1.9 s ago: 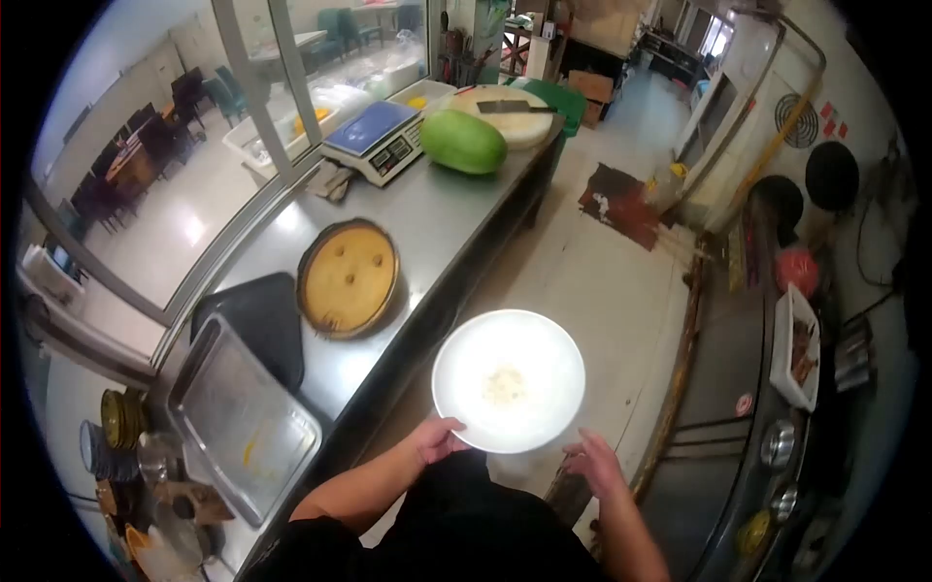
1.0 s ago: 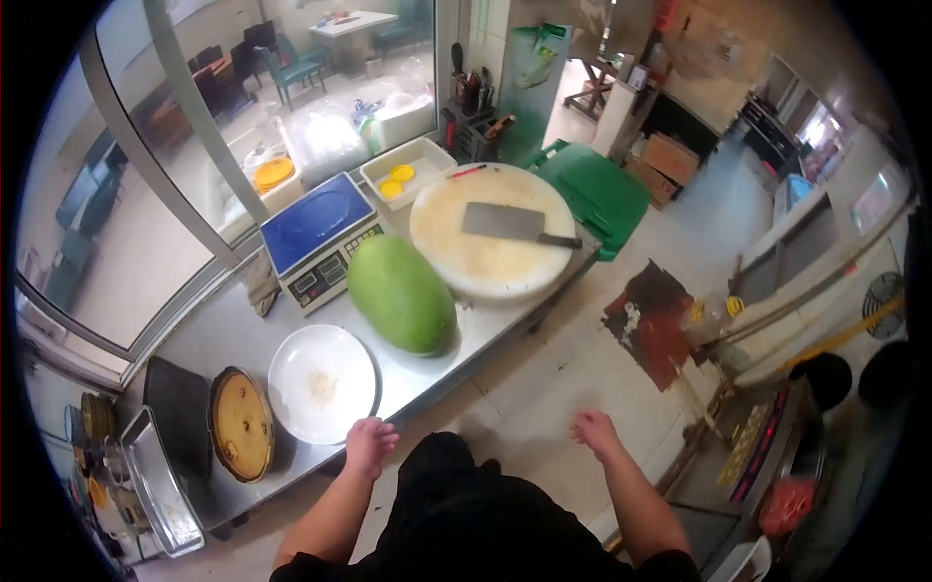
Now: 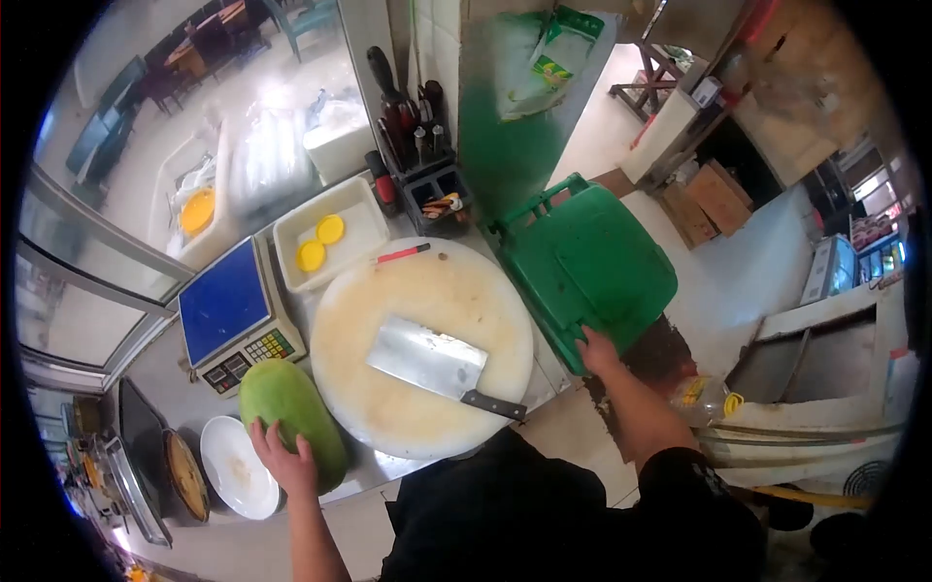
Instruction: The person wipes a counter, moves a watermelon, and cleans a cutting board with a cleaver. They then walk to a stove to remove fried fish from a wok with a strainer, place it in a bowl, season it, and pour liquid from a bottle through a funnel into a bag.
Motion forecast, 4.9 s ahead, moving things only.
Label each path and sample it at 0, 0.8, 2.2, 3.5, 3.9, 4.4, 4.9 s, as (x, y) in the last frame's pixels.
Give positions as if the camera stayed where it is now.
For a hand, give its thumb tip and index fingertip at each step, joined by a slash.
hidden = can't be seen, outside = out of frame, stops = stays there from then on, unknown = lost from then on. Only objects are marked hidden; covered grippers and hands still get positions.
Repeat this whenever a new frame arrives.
steel cleaver with black handle: (435, 362) (435, 362) (363, 351) (435, 360) (543, 320) (419, 409) (612, 336)
green lidded trash bin: (587, 276) (604, 307) stops
left hand: (296, 441)/(275, 424) (296, 443)/(275, 426) (296, 443)/(276, 428) (299, 444)/(277, 428) (299, 444)/(277, 429) (299, 445)/(276, 429) (322, 438)/(301, 418)
right hand: (579, 343)/(586, 328) (579, 380)/(585, 360) (378, 411)/(381, 374) (457, 420)/(464, 388) (526, 371)/(546, 347) (456, 462)/(452, 428) (606, 385)/(613, 375)

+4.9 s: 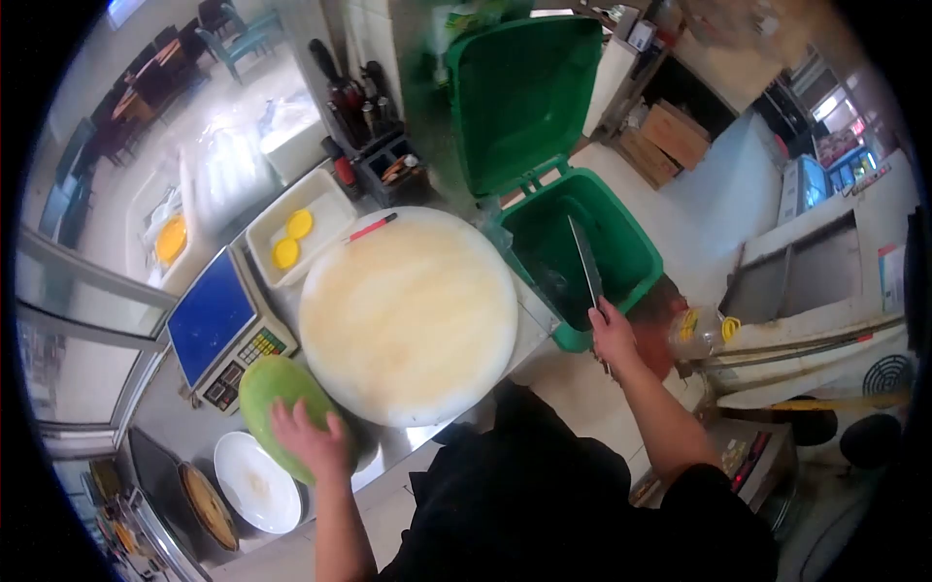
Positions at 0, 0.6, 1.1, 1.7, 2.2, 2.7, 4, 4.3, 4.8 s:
steel cleaver with black handle: (587, 265) (625, 272) (630, 242) (619, 246) (611, 257) (609, 255) (600, 261) (590, 268) (480, 333)
crumpled clear plastic bag: (492, 228) (491, 207) (531, 124) (349, 34) (336, 44) (347, 30) (364, 28) (365, 35) hidden
left hand: (324, 418)/(300, 401) (503, 227)/(496, 222) (527, 147)/(531, 132) (374, 75)/(359, 61) (379, 77)/(369, 79) (362, 66)/(355, 65) (385, 81)/(376, 78) (421, 106)/(408, 117) (286, 373)/(274, 369)
right hand: (592, 311)/(597, 303) (633, 306)/(634, 303) (643, 277)/(639, 269) (634, 279)/(629, 273) (628, 293)/(621, 286) (624, 290)/(620, 285) (619, 302)/(614, 292) (614, 310)/(609, 297) (545, 368)/(530, 335)

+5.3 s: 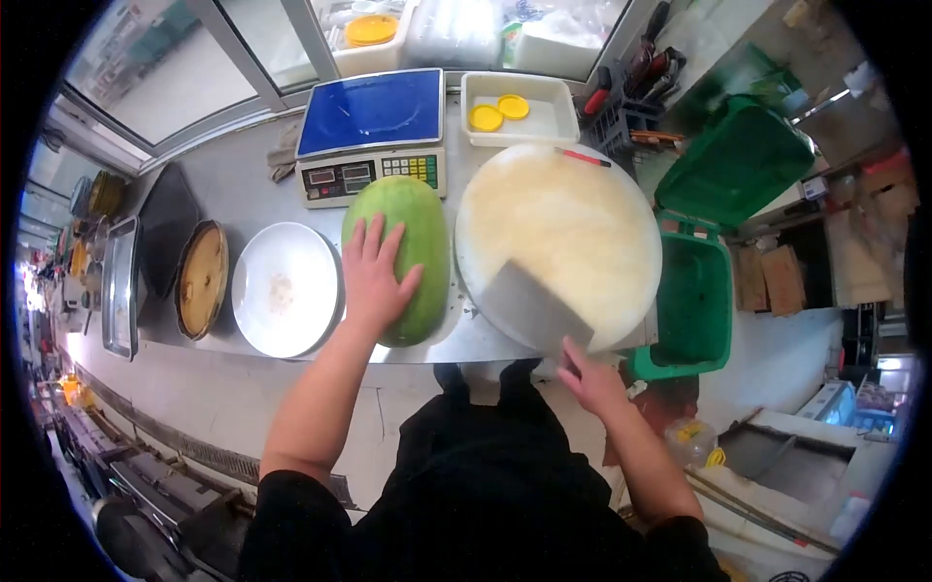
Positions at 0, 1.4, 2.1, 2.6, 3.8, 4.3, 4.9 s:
steel cleaver with black handle: (536, 311) (493, 349) (561, 320) (717, 313) (666, 285) (656, 316) (577, 269)
left hand: (415, 270)/(399, 227) (412, 272)/(395, 230) (411, 270)/(394, 230) (412, 270)/(394, 232) (418, 270)/(405, 230) (417, 271)/(405, 233) (279, 212)/(266, 202)
right hand: (559, 379)/(564, 348) (507, 416)/(524, 380) (570, 384)/(591, 353) (697, 337)/(704, 333) (654, 299)/(647, 316) (648, 360)/(647, 365) (597, 335)/(604, 321)

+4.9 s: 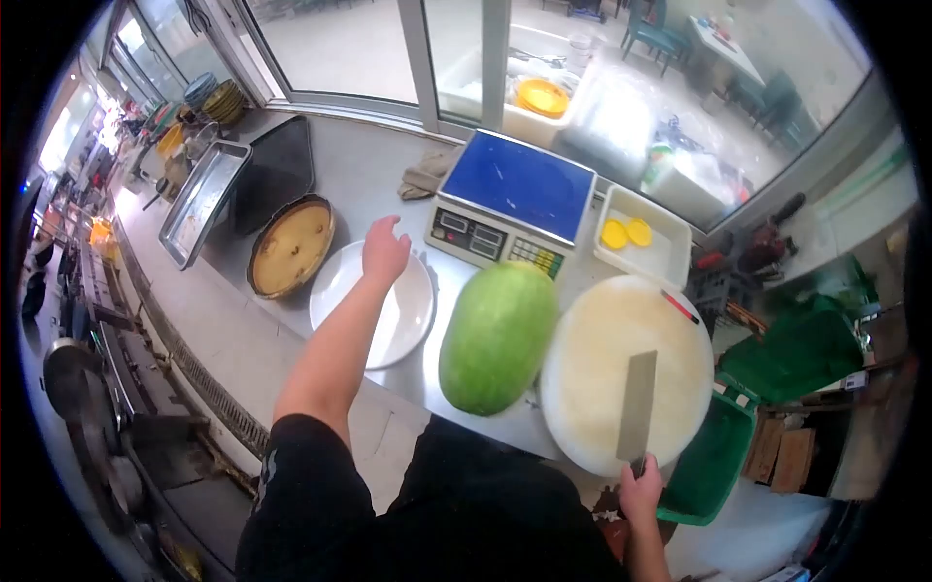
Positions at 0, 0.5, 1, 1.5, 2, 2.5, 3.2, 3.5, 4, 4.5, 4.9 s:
steel cleaver with black handle: (638, 409) (632, 412) (640, 402) (645, 403) (642, 402) (636, 400) (442, 155) (386, 154) (377, 152) (380, 172) (459, 173)
gray-brown cleaning cloth: (427, 175) (427, 163) (359, 106) (358, 110) (350, 133) (336, 96) (355, 155) (357, 159) (358, 174) (361, 146) (280, 103)
left hand: (405, 238)/(396, 221) (410, 171)/(412, 166) (371, 67)/(376, 64) (353, 69)/(350, 69) (345, 115)/(342, 116) (332, 62)/(331, 64) (361, 158)/(362, 162) (381, 186)/(379, 192) (376, 181)/(381, 186) (365, 126)/(370, 132) (278, 85)/(273, 94)
right hand: (629, 468)/(638, 459) (602, 471)/(611, 461) (616, 458)/(620, 456) (623, 460)/(626, 460) (618, 455)/(623, 454) (611, 453)/(615, 453) (438, 204)/(445, 201) (381, 196)/(385, 196) (382, 198)/(390, 197) (395, 221)/(398, 216) (460, 255)/(465, 248)

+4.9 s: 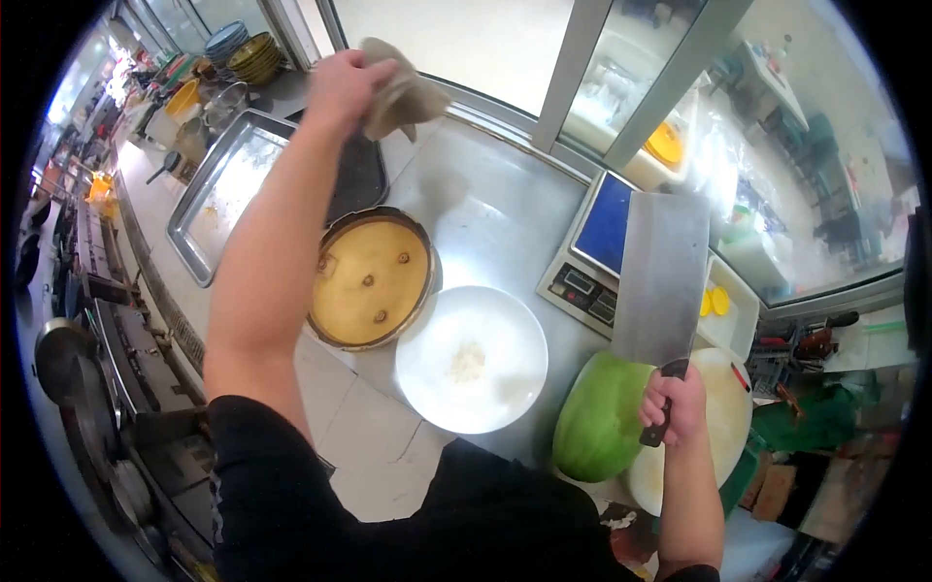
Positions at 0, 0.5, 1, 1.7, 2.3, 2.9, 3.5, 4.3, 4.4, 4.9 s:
steel cleaver with black handle: (661, 282) (443, 360) (180, 393) (112, 313) (95, 240) (106, 190) (122, 166) (112, 171) (111, 173) (103, 184)
gray-brown cleaning cloth: (400, 95) (158, 376) (162, 448) (134, 353) (117, 274) (103, 254) (90, 214) (46, 265) (52, 274) (53, 273)
left hand: (393, 63)/(375, 71) (102, 381)/(104, 376) (131, 457)/(129, 457) (111, 317)/(113, 318) (93, 269)/(95, 270) (84, 243)/(85, 244) (75, 211)/(77, 212) (39, 254)/(38, 258) (44, 261)/(43, 266) (60, 220)/(61, 222)
right hand: (657, 383)/(660, 375) (499, 458)/(495, 435) (214, 401)/(202, 393) (118, 303)/(119, 302) (101, 221)/(100, 220) (109, 183)/(111, 178) (121, 166)/(123, 163) (113, 168)/(114, 166) (112, 170)/(114, 168) (104, 175)/(105, 171)

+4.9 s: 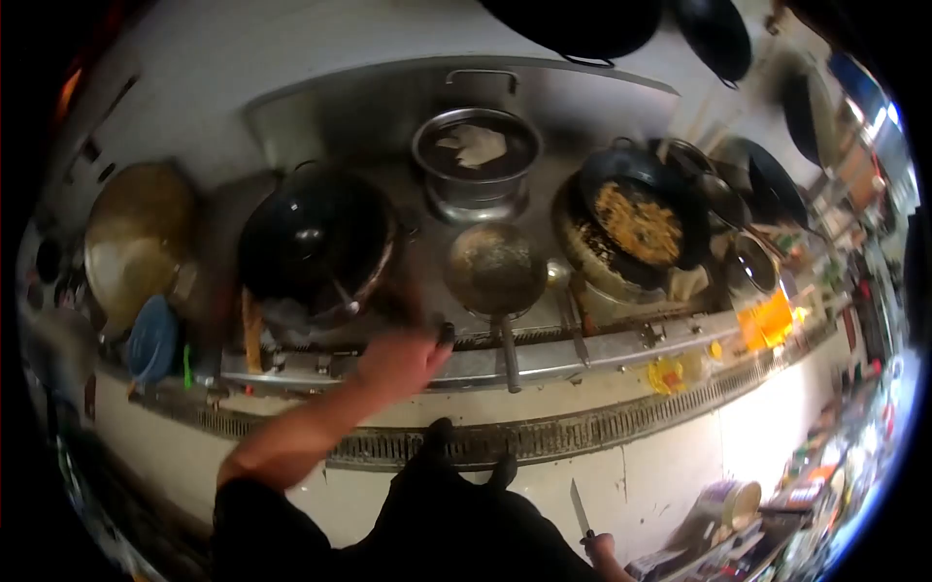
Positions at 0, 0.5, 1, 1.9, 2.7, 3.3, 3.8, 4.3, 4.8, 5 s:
steel cleaver with black handle: (580, 509) (554, 478) (360, 481) (171, 448) (113, 414) (63, 398) (52, 404) hidden hidden hidden
left hand: (450, 355)/(425, 359) (352, 562)/(345, 564) outside/(195, 566) (103, 499)/(96, 497) (129, 496)/(132, 499) (88, 450)/(90, 454) unknown
right hand: (580, 541)/(588, 548) (568, 498)/(580, 496) (392, 497)/(401, 491) (175, 445)/(177, 438) (113, 407)/(115, 403) (63, 393)/(64, 394) (55, 396)/(56, 395) (51, 400)/(51, 398) unknown

